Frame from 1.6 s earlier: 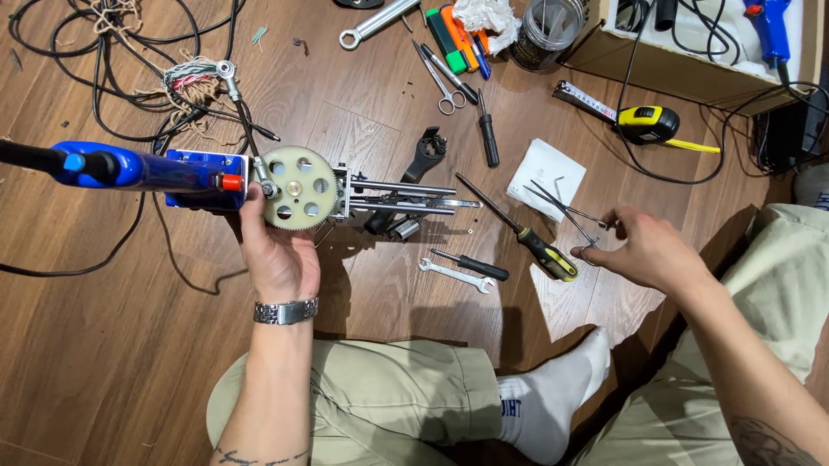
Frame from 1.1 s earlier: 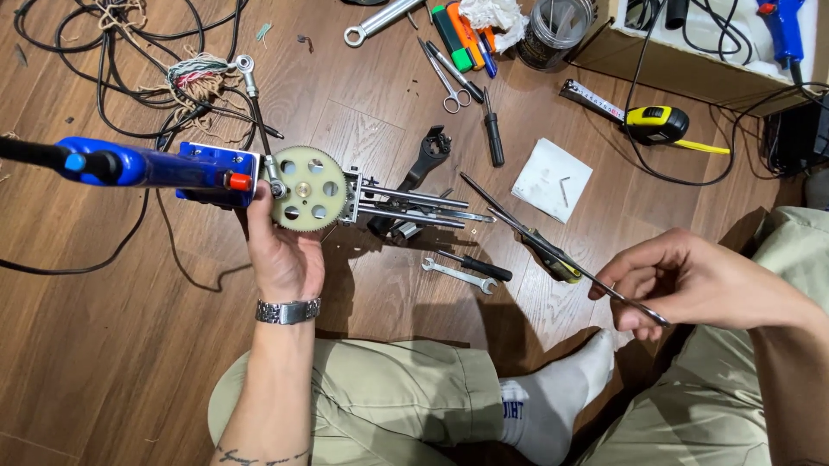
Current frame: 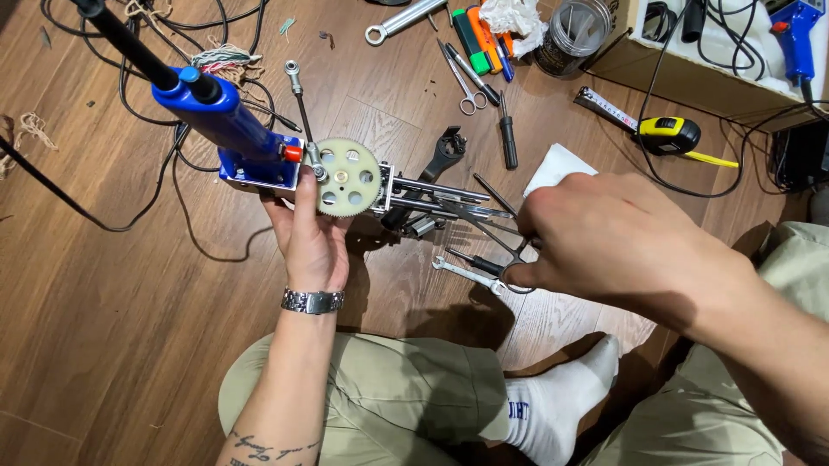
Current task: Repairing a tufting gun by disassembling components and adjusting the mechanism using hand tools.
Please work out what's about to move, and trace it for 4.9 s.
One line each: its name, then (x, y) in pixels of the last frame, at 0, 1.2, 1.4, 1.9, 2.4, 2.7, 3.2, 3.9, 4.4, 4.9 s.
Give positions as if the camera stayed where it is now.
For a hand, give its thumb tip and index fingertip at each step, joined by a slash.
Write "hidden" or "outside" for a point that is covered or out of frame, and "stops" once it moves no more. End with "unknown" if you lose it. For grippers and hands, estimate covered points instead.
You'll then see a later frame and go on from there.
blue tufting gun with gear: (316, 172) (311, 170) (313, 170) (314, 171) (306, 169) (301, 168) (298, 171) (291, 170) stops
long steel forceps: (490, 232) (452, 214) (454, 215) (453, 217) (524, 230) (585, 227) (581, 218) (591, 210) (591, 213) (595, 219)
left hand: (309, 175)/(276, 157) (306, 176)/(267, 158) (308, 175)/(268, 158) (308, 177)/(269, 157) (297, 172)/(265, 159) (294, 175)/(264, 161) (291, 175)/(261, 170) (280, 172)/(257, 171) stops
right hand: (508, 282)/(566, 254) (487, 263)/(521, 236) (489, 270)/(535, 238) (478, 270)/(527, 237) (550, 283)/(587, 247) (588, 280)/(624, 248) (585, 252)/(618, 229) (601, 244)/(629, 220) (609, 241)/(630, 226) (613, 247)/(633, 226)

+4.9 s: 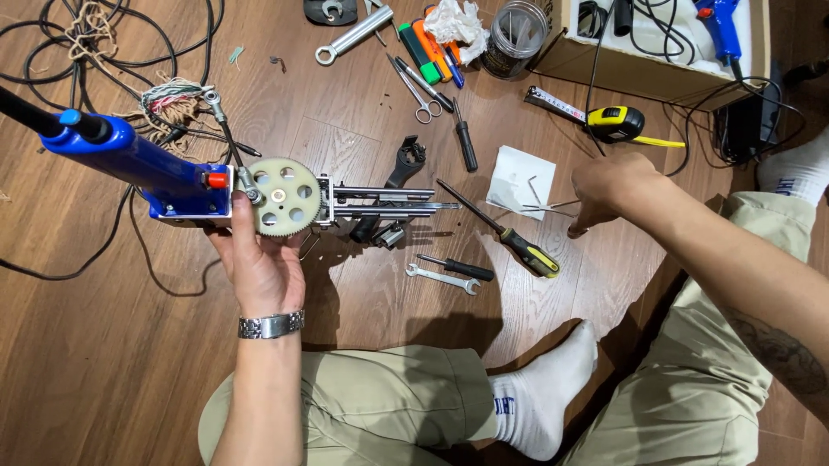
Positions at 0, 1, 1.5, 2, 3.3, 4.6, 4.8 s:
blue tufting gun with gear: (251, 193) (219, 186) (133, 201) (146, 199) (165, 192) (194, 192) (194, 192)
long steel forceps: (554, 208) (556, 197) (543, 218) stops
metal block with blade: (392, 236) (392, 236) (392, 236) (392, 236) (414, 239) (407, 290) (407, 291)
left hand: (240, 197)/(220, 195) (209, 195)/(208, 174) (114, 214)/(143, 185) (128, 210)/(155, 185) (144, 197)/(174, 185) (173, 191)/(199, 180) (175, 191)/(200, 179)
right hand: (576, 233)/(593, 211) (572, 225)/(574, 212) (566, 247)/(569, 231) (563, 248)/(568, 228) (439, 237)/(431, 227) (426, 302)/(421, 288) (426, 303)/(423, 291)

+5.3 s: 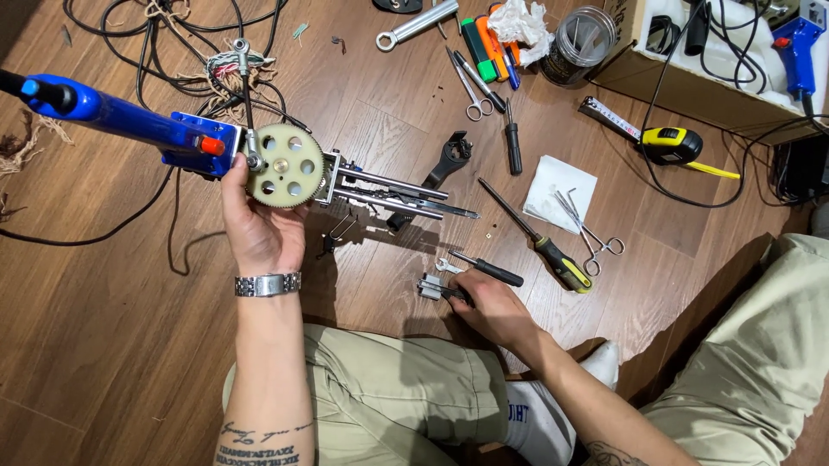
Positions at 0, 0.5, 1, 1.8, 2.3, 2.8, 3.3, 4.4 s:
right hand: (452, 304)/(452, 292) (450, 309)/(451, 293) (453, 265)/(453, 244) (448, 253)/(447, 228) (446, 256)/(445, 232) (448, 256)/(446, 233) (450, 257)/(446, 233) (495, 241)/(491, 231)

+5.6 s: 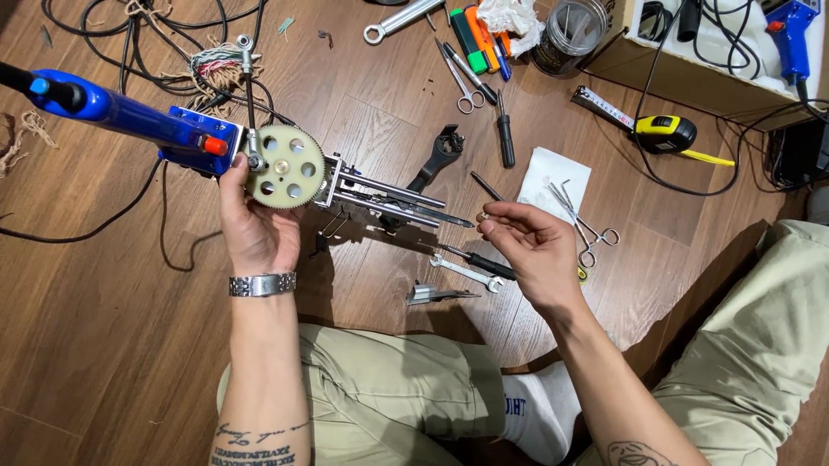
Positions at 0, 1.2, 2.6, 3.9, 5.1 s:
tiny brass nut: (482, 216) (465, 219) (443, 221) (443, 222) (492, 217)
left hand: (238, 152)/(255, 146) (240, 154)/(255, 145) (244, 153)/(260, 147) (250, 152)/(267, 146) (255, 152)/(271, 147)
right hand: (483, 226)/(490, 205) (462, 226)/(469, 209) (441, 230)/(446, 210) (441, 230)/(448, 216) (492, 225)/(501, 203)

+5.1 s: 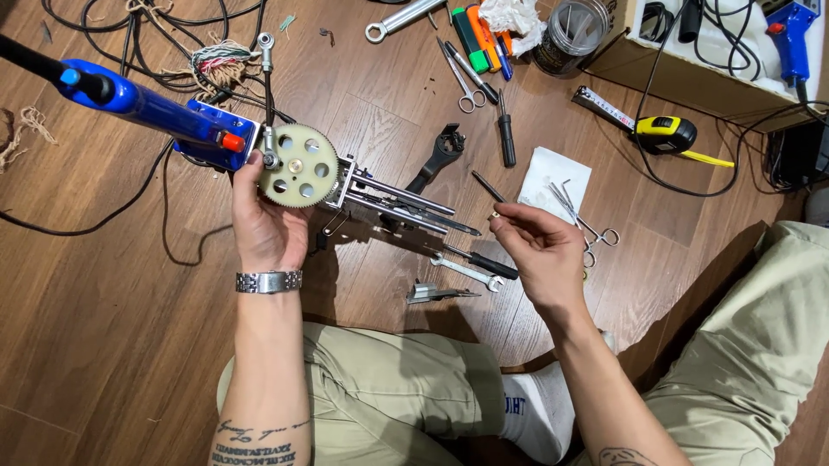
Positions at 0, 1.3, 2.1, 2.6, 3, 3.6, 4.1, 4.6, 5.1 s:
right hand: (493, 224)/(502, 203) (444, 240)/(454, 215) (446, 258)/(442, 224) (455, 263)/(452, 228) (507, 224)/(506, 205) (544, 206)/(543, 197) (592, 195)/(577, 204) (515, 213)/(513, 217) (459, 306)/(450, 286)

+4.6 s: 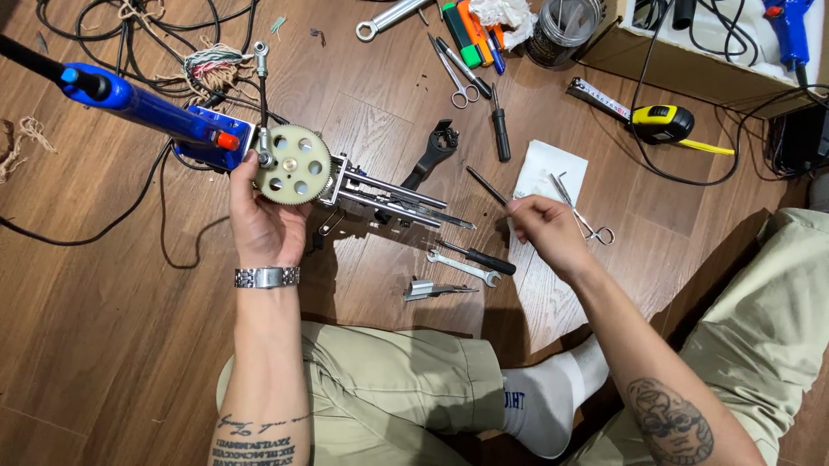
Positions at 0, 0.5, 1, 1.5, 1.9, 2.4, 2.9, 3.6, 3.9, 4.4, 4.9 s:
blue tufting gun with gear: (264, 155) (261, 156) (262, 155) (265, 156) (266, 156) (270, 155) (283, 156) (294, 155) stops
long steel forceps: (578, 216) (578, 216) (578, 216) (575, 216) (574, 217) (555, 235) (514, 227) (450, 228) (448, 230) (454, 225) (454, 225)
left hand: (253, 149)/(274, 146) (247, 150)/(270, 147) (248, 151)/(270, 147) (251, 151)/(271, 149) (253, 154)/(271, 151) (258, 159)/(270, 143) (272, 158)/(277, 142) (283, 157)/(281, 141) stops
right hand: (510, 208)/(508, 212) (455, 303)/(446, 283) (529, 234)/(530, 225) (586, 254)/(590, 233) (585, 254)/(595, 237) (592, 282)/(585, 255) (587, 244)/(553, 206) (520, 225)/(531, 240) (510, 232)/(518, 241) (520, 223)/(529, 228) (525, 216)/(530, 232)

